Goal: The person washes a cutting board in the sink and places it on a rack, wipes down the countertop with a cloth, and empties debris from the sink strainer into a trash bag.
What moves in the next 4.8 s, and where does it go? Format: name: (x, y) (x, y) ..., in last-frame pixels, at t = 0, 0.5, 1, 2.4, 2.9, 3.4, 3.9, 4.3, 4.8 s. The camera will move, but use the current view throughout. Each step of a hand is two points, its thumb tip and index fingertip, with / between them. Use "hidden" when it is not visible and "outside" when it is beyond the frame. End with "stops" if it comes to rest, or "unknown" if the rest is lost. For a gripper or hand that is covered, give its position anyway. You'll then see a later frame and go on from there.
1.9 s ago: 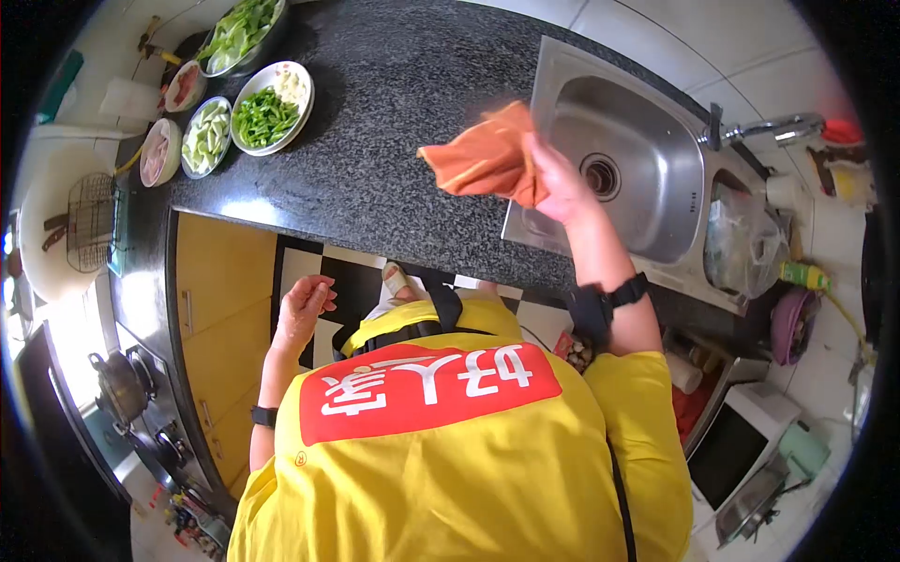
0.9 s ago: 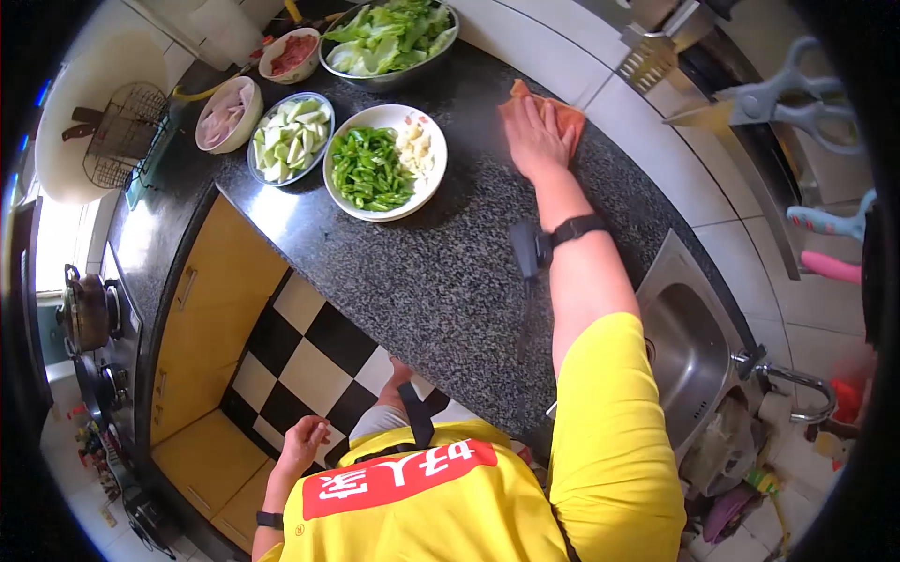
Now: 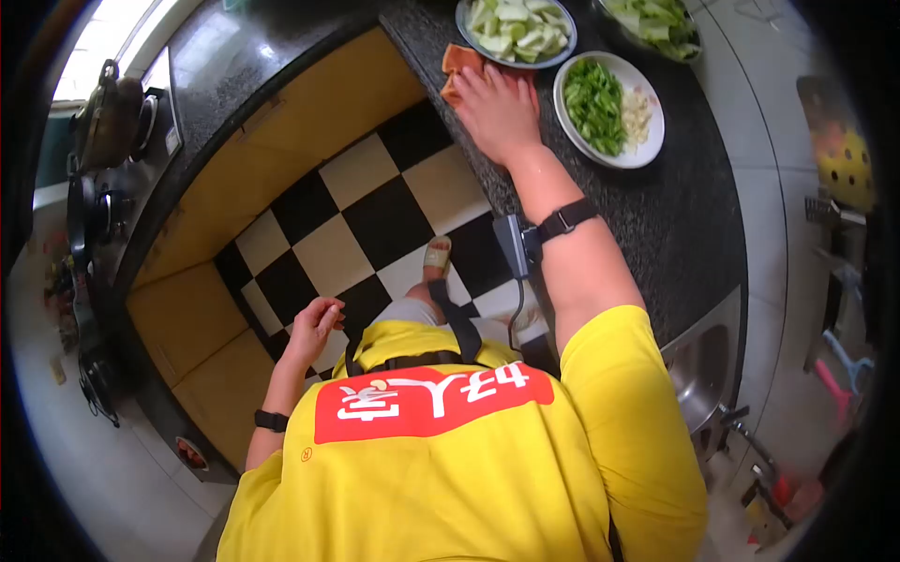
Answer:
orange cloth: (471, 77) (585, 337) (656, 467) (685, 441) (741, 413) (753, 356) (732, 407) (709, 417) (699, 405)
left hand: (338, 308)/(340, 307) (433, 245)/(438, 244) (533, 344)/(532, 335) (594, 458)/(595, 452) (650, 448)/(649, 441) (622, 404)/(621, 398) (650, 414)/(648, 410) (673, 452)/(672, 446) (665, 441)/(661, 435)
right hand: (461, 115)/(461, 82) (560, 368)/(565, 344) (639, 474)/(653, 468) (694, 441)/(699, 434) (752, 414)/(743, 422) (764, 366)/(762, 353) (745, 414)/(749, 406) (725, 417)/(731, 407) (714, 403)/(714, 393)

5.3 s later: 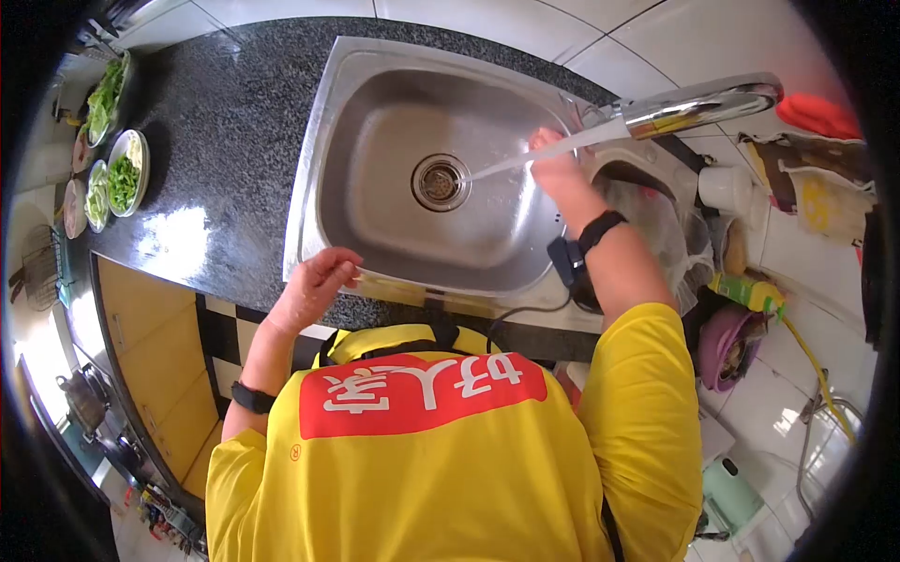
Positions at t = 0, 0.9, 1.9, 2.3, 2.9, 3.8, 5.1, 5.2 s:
orange cloth: (543, 140) (449, 202) (439, 92) (373, 187) (382, 196) (390, 220) (467, 246) (439, 211)
left hand: (349, 267)/(356, 263) (312, 290)/(322, 287) (268, 278)/(279, 275) (280, 269)/(291, 266) (269, 277)/(279, 272) (299, 284)/(308, 279) stops
right hand: (519, 164)/(518, 160) (459, 195)/(460, 181) (442, 84)/(440, 75) (382, 200)/(378, 194) (396, 199)/(393, 193) (399, 229)/(390, 214) (474, 244)/(471, 244) (446, 221)/(443, 218)

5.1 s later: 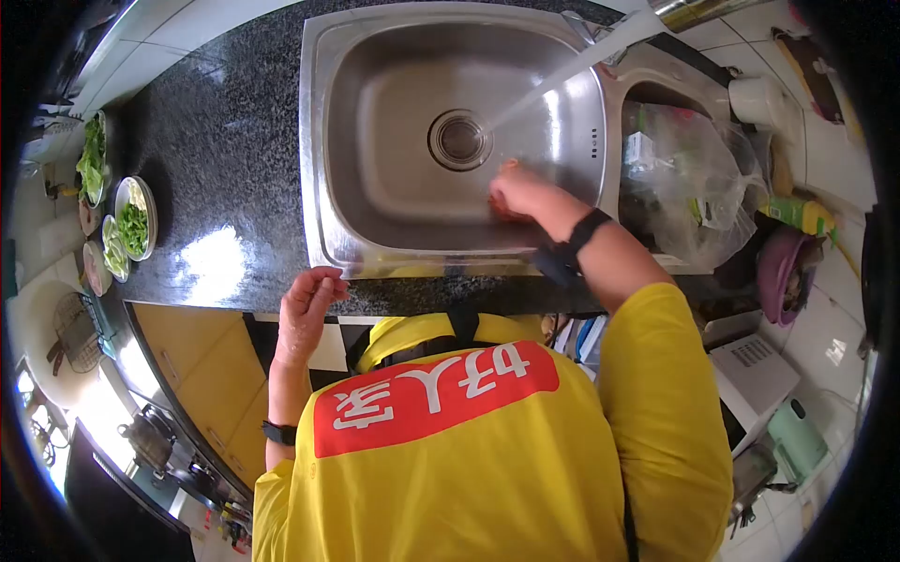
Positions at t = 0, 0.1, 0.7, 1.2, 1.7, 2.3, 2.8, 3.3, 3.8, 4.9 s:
orange cloth: (502, 201) (464, 170) (488, 136) (498, 124) (512, 118) (500, 124) (516, 105) (507, 125) (494, 124) (486, 142)
left hand: (326, 282)/(335, 275) (331, 283)/(340, 276) (400, 236)/(409, 225) (483, 109)/(481, 104) (488, 124)/(476, 109) (483, 125)/(478, 116) (507, 95)/(501, 75) (518, 71)/(526, 77) (478, 134)/(466, 95) (478, 100)/(497, 123)
right hand: (509, 198)/(506, 198) (474, 180)/(470, 176) (490, 131)/(484, 118) (508, 114)/(510, 94) (535, 92)/(526, 92) (504, 95)/(507, 99) (537, 91)/(529, 90) (495, 139)/(498, 111) (489, 119)/(487, 115) (489, 96)/(502, 107)

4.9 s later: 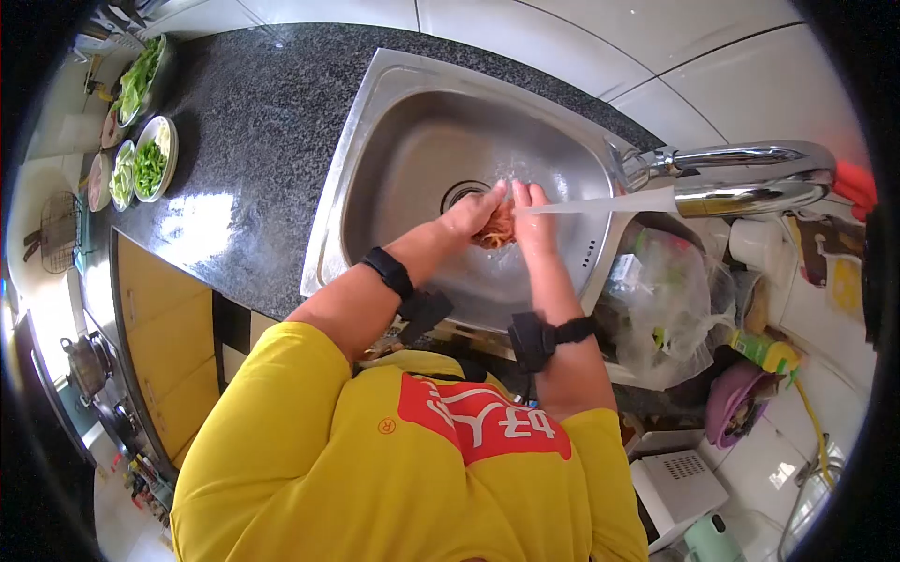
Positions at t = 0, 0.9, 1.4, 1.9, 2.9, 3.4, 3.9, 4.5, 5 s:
orange cloth: (495, 225) (466, 227) (480, 250) (498, 253) (467, 248) (493, 263) (482, 269) (478, 247) (483, 250)
left hand: (502, 186)/(511, 210) (471, 213)/(465, 214) (473, 186)/(498, 219) (491, 265)/(480, 247) (467, 283)/(457, 278) (463, 277)/(509, 254) (472, 265)/(469, 261) (469, 263)/(465, 255) (466, 269)/(472, 234)
right hand: (512, 185)/(520, 198) (593, 182)/(600, 158) (494, 235)/(477, 224) (500, 253)/(494, 246) (476, 252)/(481, 239) (476, 263)/(499, 276) (461, 281)/(470, 280) (486, 241)/(484, 236) (488, 250)/(486, 246)

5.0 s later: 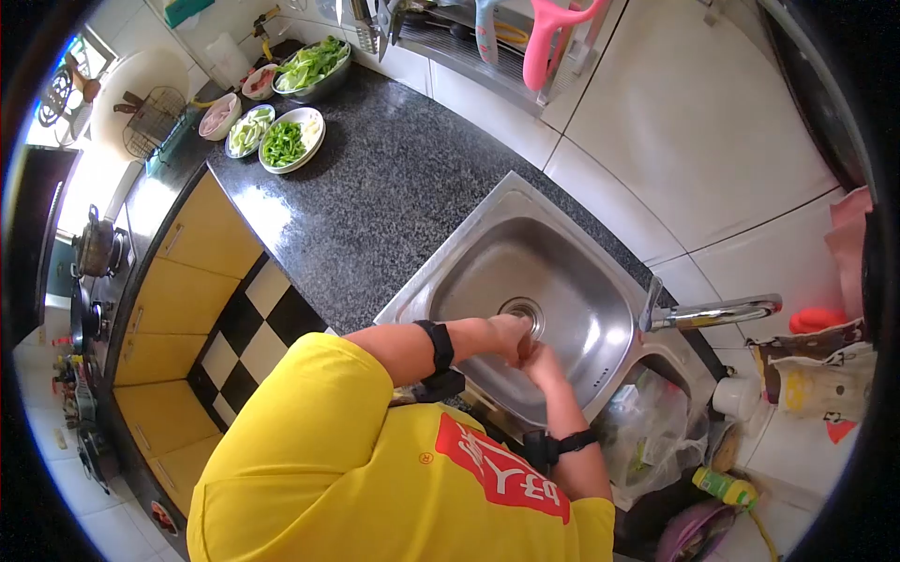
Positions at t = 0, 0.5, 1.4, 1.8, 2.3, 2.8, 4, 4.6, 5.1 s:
orange cloth: (527, 348) (516, 366) (511, 357) (519, 356) (552, 321) (563, 348) (642, 389) (822, 163) (806, 177)
left hand: (511, 358)/(524, 334) (519, 363)/(518, 358) (504, 370)/(500, 363) (536, 364)/(532, 351) (557, 345)/(558, 330) (576, 361)/(579, 355) (611, 329)/(618, 279) unknown
right hand: (530, 350)/(530, 347) (506, 367)/(507, 365) (527, 353)/(531, 350) (525, 366)/(543, 350) (596, 357)/(587, 348) (592, 383)/(590, 368) (734, 502)/(740, 485) unknown

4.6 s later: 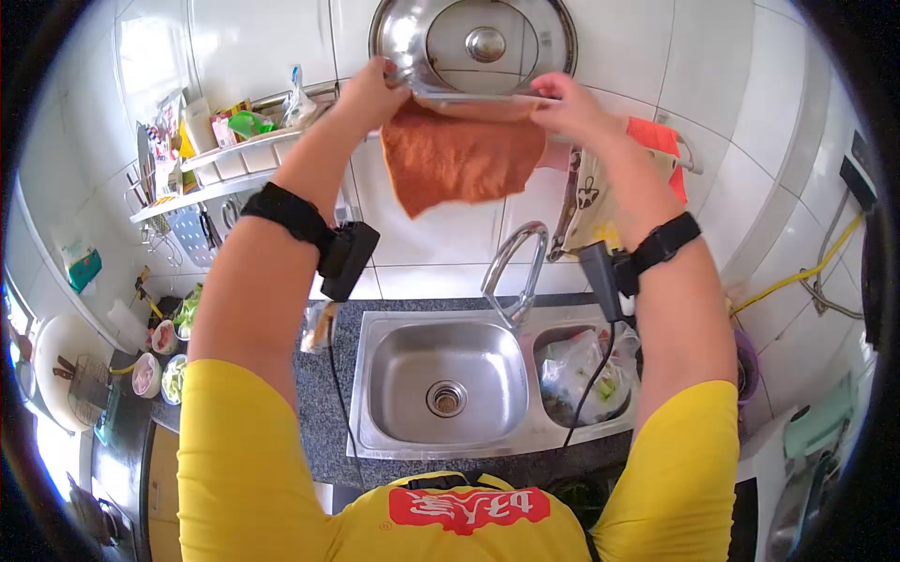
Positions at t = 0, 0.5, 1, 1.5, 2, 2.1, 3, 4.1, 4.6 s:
beige patterned towel: (598, 197) (598, 197) (598, 197) (616, 193) (597, 264) (594, 283) (586, 240) stops
metal sink strainer: (446, 399) (446, 399) (446, 399) hidden hidden hidden (443, 399) (621, 338) (594, 366)
left hand: (406, 92)/(390, 68) (401, 120)/(406, 119) (548, 217)/(544, 210) (617, 211)/(623, 221) (588, 230)/(611, 223) (598, 244)/(615, 243) (336, 422)/(342, 423) (582, 347)/(577, 338) (568, 339)/(562, 342)
right hand: (535, 106)/(535, 85) (537, 142)/(537, 131) (646, 225)/(647, 222) (618, 187)/(608, 210) (628, 220)/(621, 210) (623, 222)/(624, 214) (450, 400)/(449, 387) (621, 357)/(628, 349) (613, 355)/(606, 362)

